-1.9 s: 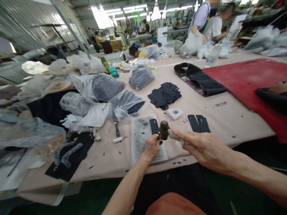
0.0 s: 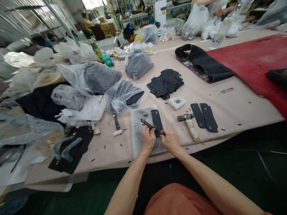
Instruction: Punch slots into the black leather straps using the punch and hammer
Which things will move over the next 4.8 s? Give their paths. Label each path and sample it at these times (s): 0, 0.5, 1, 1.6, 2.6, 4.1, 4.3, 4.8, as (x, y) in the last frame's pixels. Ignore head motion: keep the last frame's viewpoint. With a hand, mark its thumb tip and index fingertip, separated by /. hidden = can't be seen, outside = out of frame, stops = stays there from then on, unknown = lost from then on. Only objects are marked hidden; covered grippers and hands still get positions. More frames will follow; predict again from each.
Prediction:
metal slot punch: (149, 125) (148, 123) (155, 121) (155, 121) (156, 122) hidden (142, 124) (142, 123)
black leather strap: (157, 122) (159, 123) (163, 126) (162, 126) (164, 128) (209, 110) (207, 114) (209, 114)
left hand: (153, 129)/(154, 128) (154, 127)/(155, 127) (161, 127)/(163, 126) stops
right hand: (162, 135)/(161, 134) (167, 134)/(166, 133) (171, 138)/(168, 130) (168, 135)/(167, 132) (217, 160)/(218, 163) (196, 118)/(195, 116) (204, 124)/(205, 122) (206, 118)/(213, 117)

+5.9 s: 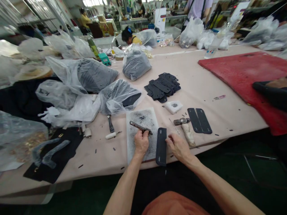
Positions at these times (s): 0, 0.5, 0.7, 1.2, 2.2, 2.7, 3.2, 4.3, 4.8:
metal slot punch: (140, 128) (139, 127) (131, 129) (146, 129) (149, 128) (150, 128) (151, 129) (154, 128) (157, 128)
black leather strap: (161, 146) (159, 144) (165, 140) (163, 146) (160, 146) (160, 147) stops
left hand: (146, 131)/(147, 131) (146, 130)/(146, 131) (140, 128)/(141, 129) (151, 132)/(152, 131) (155, 130)/(157, 129) (156, 130)/(157, 130) stops
right hand: (167, 140)/(168, 138) (168, 132)/(168, 132) (176, 136)/(179, 139) (170, 150)/(170, 151) (161, 143)/(161, 135) (161, 142)/(161, 135) (161, 142)/(161, 135) (167, 141)/(166, 135) (187, 137)/(186, 130)

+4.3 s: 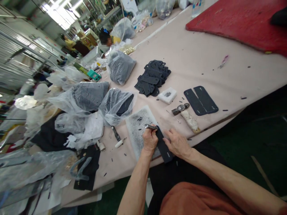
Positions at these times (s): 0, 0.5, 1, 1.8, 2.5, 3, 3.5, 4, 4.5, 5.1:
hammer with cloth-wrapped handle: (187, 116) (185, 115) (160, 104) (178, 107) (186, 109) (188, 111) stops
metal slot punch: (151, 127) (154, 125) (153, 125) (154, 124) (152, 126) (142, 123) (139, 128) (138, 128) (141, 128) (145, 128)
left hand: (154, 129)/(155, 127) (154, 131)/(156, 129) (154, 131)/(155, 129) (154, 131)/(156, 130) (154, 130)/(155, 128) (149, 127)/(151, 126) (146, 130)/(148, 128) (144, 130)/(146, 130) (146, 131)/(148, 131) (149, 132)/(151, 131)
right hand: (166, 137)/(164, 130) (186, 126)/(185, 118) (165, 131)/(156, 106) unknown

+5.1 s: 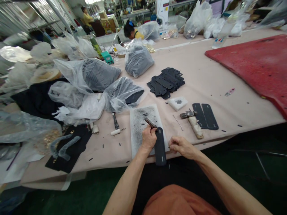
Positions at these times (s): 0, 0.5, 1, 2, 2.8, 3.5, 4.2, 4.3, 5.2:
metal slot punch: (151, 124) (149, 124) (149, 125) (150, 125) (152, 127) (154, 127) stops
black leather strap: (160, 146) (160, 146) (160, 147) (158, 123) (159, 122) stops
left hand: (154, 128)/(156, 129) (154, 128)/(156, 128) (153, 128)/(155, 128) (155, 128)/(157, 126) (158, 131)/(160, 129) stops
right hand: (172, 147)/(172, 149) (214, 157)/(220, 167) (163, 158)/(166, 161) (164, 137)/(162, 129) stops

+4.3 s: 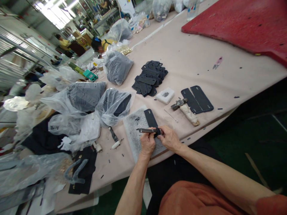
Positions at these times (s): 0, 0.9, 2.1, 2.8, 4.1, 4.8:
hammer with cloth-wrapped handle: (185, 110) (185, 110) (185, 110) (185, 110) (183, 111) (157, 97)
metal slot punch: (147, 131) (148, 130) (147, 131) (150, 131) (155, 128) (154, 128)
right hand: (160, 136)/(158, 130) (160, 137)/(158, 130) (160, 136)/(158, 129) (160, 136)/(158, 130) (182, 119)/(183, 113) (162, 140)/(135, 104)

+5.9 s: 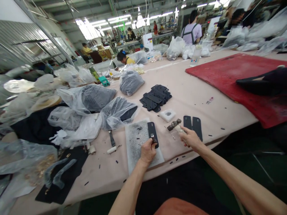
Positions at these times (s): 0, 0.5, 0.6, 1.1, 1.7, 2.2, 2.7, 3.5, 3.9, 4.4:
metal slot punch: (153, 139) (153, 140) (153, 140) (140, 138) (140, 142) (141, 143) (140, 143) (134, 144) (137, 144) (142, 125)
black leather strap: (152, 133) (152, 133) (153, 133) (154, 135) (154, 130) (148, 135) (149, 135) (140, 134) (144, 134) (148, 118)
left hand: (154, 144)/(156, 143) (154, 144)/(156, 141) (154, 143)/(157, 141) (146, 140)/(147, 139) (146, 146)/(147, 145) (149, 147)/(150, 145) (149, 148)/(150, 145) (143, 145)/(143, 145) (145, 146)/(145, 146) (150, 125)/(150, 126)
right hand: (180, 134)/(180, 126) (165, 136)/(164, 132) (159, 139)/(159, 138) (160, 142)/(160, 141) (158, 139)/(160, 137) (153, 143)/(155, 141) (154, 146)/(153, 135) (161, 149)/(160, 151) (197, 162)/(197, 164) unknown

